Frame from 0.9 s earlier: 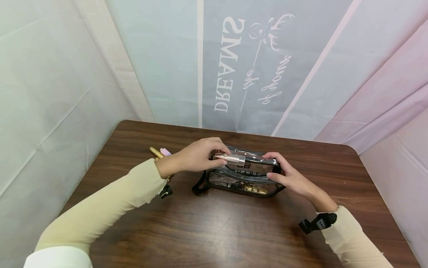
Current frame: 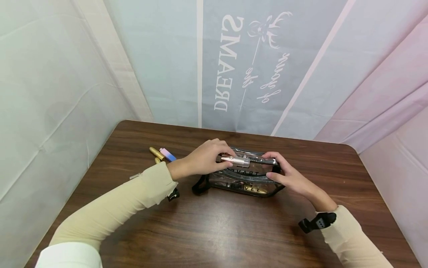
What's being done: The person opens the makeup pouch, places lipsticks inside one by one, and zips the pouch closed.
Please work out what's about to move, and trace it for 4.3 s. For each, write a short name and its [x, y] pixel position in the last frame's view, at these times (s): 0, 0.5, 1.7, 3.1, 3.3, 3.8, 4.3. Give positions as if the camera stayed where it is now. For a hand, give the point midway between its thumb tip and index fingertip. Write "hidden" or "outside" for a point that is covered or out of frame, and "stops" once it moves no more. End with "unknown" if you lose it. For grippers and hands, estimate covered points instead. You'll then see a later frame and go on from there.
left hand: [238, 162] [236, 164] [237, 163] [211, 153] [201, 151] [177, 150] [144, 156]

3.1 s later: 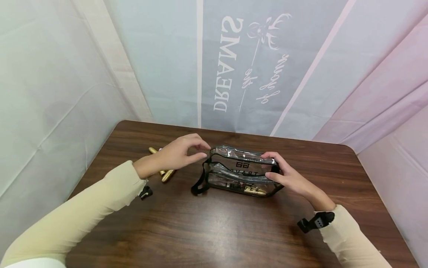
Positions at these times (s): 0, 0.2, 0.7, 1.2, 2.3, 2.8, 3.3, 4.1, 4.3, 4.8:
rose-gold lipstick with clear cap: [140, 176] [140, 176] [140, 176] [140, 176] [140, 176] [140, 176] [140, 178] [145, 174] [147, 173] [150, 173]
left hand: [211, 153] [200, 152] [177, 150] [144, 156] [127, 179] [133, 179] [138, 179] [144, 174] [146, 173] [150, 173]

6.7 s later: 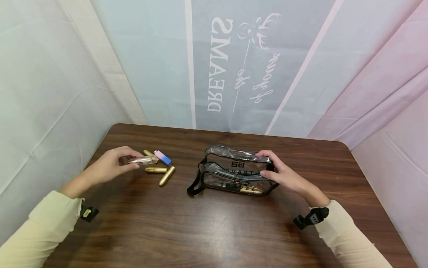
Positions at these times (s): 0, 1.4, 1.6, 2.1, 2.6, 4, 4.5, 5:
rose-gold lipstick with clear cap: [143, 161] [181, 154] [189, 156] [205, 155] [225, 157] [230, 163] [234, 168] [238, 173]
left hand: [141, 163] [180, 157] [189, 160] [206, 158] [226, 159] [232, 165] stops

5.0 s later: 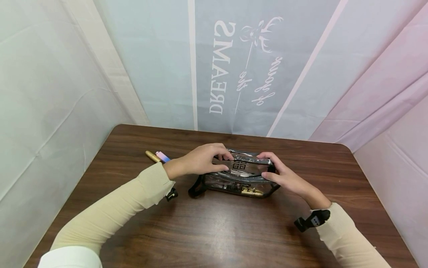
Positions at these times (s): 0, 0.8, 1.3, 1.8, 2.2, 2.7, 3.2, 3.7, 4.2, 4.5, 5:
left hand: [234, 166] [234, 167] [230, 167] [224, 164] [208, 162] [183, 155] [162, 150] [147, 151] [142, 162] [144, 166] [149, 171]

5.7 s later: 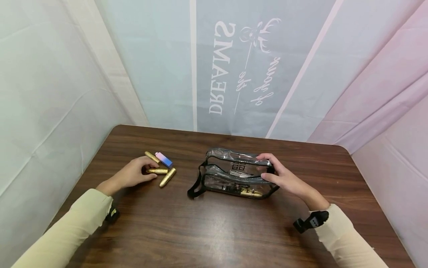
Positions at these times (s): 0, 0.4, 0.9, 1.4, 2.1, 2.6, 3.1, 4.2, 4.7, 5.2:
gold bullet-shaped lipstick: [157, 171] [156, 171] [156, 172] [154, 168] [151, 160] [156, 158] [162, 159] [187, 152] [202, 152] [215, 157]
left hand: [158, 174] [159, 174] [159, 175] [155, 170] [153, 163] [158, 161] [165, 163] [190, 155] [206, 156] [219, 161]

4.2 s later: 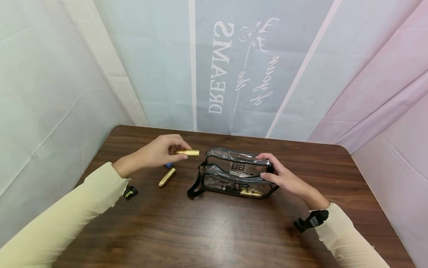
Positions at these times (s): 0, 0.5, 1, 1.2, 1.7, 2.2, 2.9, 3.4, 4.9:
gold bullet-shaped lipstick: [188, 153] [203, 152] [217, 157] [223, 158] [232, 161] [236, 161] [235, 164] [225, 185] [225, 185]
left hand: [191, 156] [208, 157] [221, 161] [227, 162] [236, 165] [240, 164] [240, 166] [238, 171] [237, 167]

